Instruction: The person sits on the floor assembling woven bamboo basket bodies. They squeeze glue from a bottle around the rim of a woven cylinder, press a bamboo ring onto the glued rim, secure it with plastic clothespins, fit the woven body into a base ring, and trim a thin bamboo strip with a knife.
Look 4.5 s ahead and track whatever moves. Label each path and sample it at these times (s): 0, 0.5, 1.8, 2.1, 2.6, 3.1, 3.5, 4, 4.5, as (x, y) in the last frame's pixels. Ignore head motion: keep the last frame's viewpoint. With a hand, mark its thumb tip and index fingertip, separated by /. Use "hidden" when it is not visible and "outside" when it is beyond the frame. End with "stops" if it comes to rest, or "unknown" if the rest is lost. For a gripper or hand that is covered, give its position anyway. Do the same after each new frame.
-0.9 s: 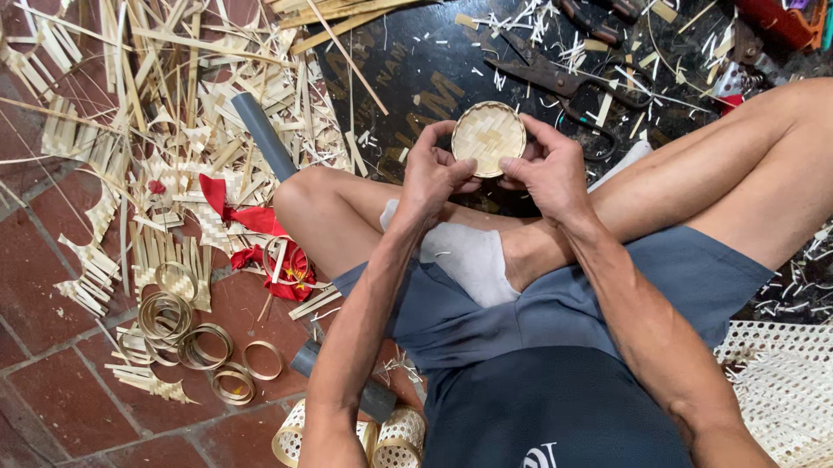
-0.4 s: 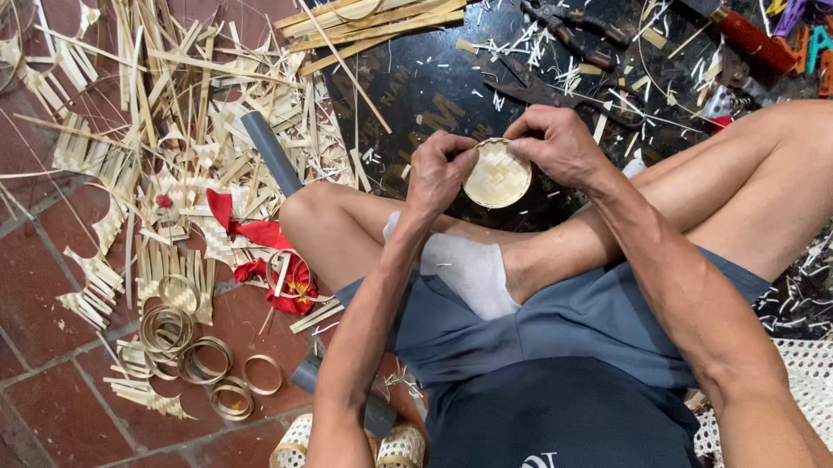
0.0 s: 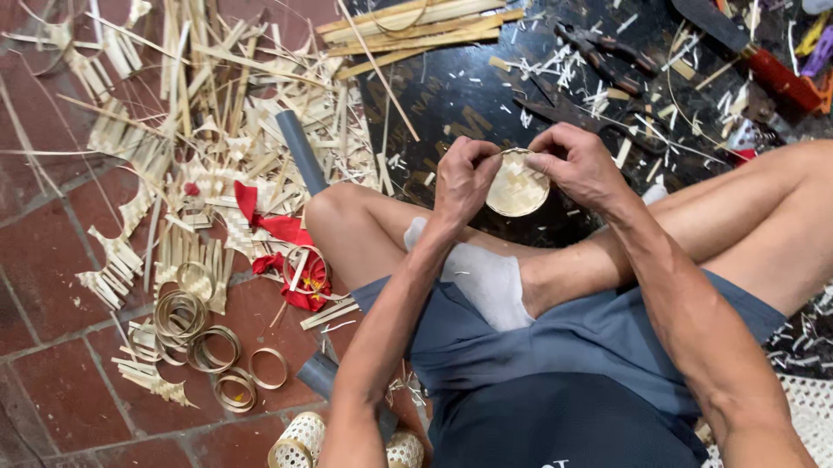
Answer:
gray plastic pipe: (301, 152) (301, 152) (525, 202) (514, 209) (499, 217) (435, 199) (333, 117) (345, 127) (337, 145)
thin bamboo strip: (379, 72) (379, 72) (714, 210) (690, 209) (658, 277) (636, 297) (631, 212) (564, 172) (378, 218)
knife with red handle: (752, 55) (752, 55) (752, 55) (752, 55) (752, 55) (752, 55) (752, 55) (752, 55) (751, 27)
left hand: (498, 157)/(495, 152) (362, 141)/(354, 135) (508, 205)/(538, 193) (488, 198)/(526, 212) (466, 206)/(519, 212) (408, 192)/(423, 199) (335, 126)/(321, 135) (349, 143)/(340, 127) (316, 221)/(332, 199)
right hand: (531, 161)/(535, 155) (470, 84)/(474, 82) (647, 206)/(642, 207) (734, 208)/(694, 205) (796, 346)/(755, 304) (785, 387)/(763, 336) (752, 268)/(722, 251) (672, 189)/(634, 179) (637, 92)/(644, 79)

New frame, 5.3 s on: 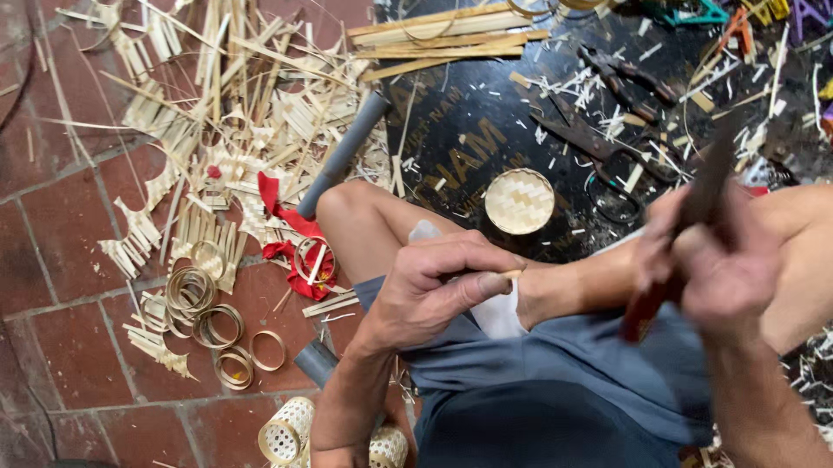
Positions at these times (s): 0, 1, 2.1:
thin bamboo strip: (501, 276) (470, 281) (470, 290)
knife with red handle: (683, 234) (594, 369) (547, 351)
left hand: (501, 285)/(513, 265) (544, 337)/(546, 323) (507, 316)/(470, 298)
right hand: (702, 233)/(694, 180) (626, 386)/(558, 345) (574, 344)/(530, 343)

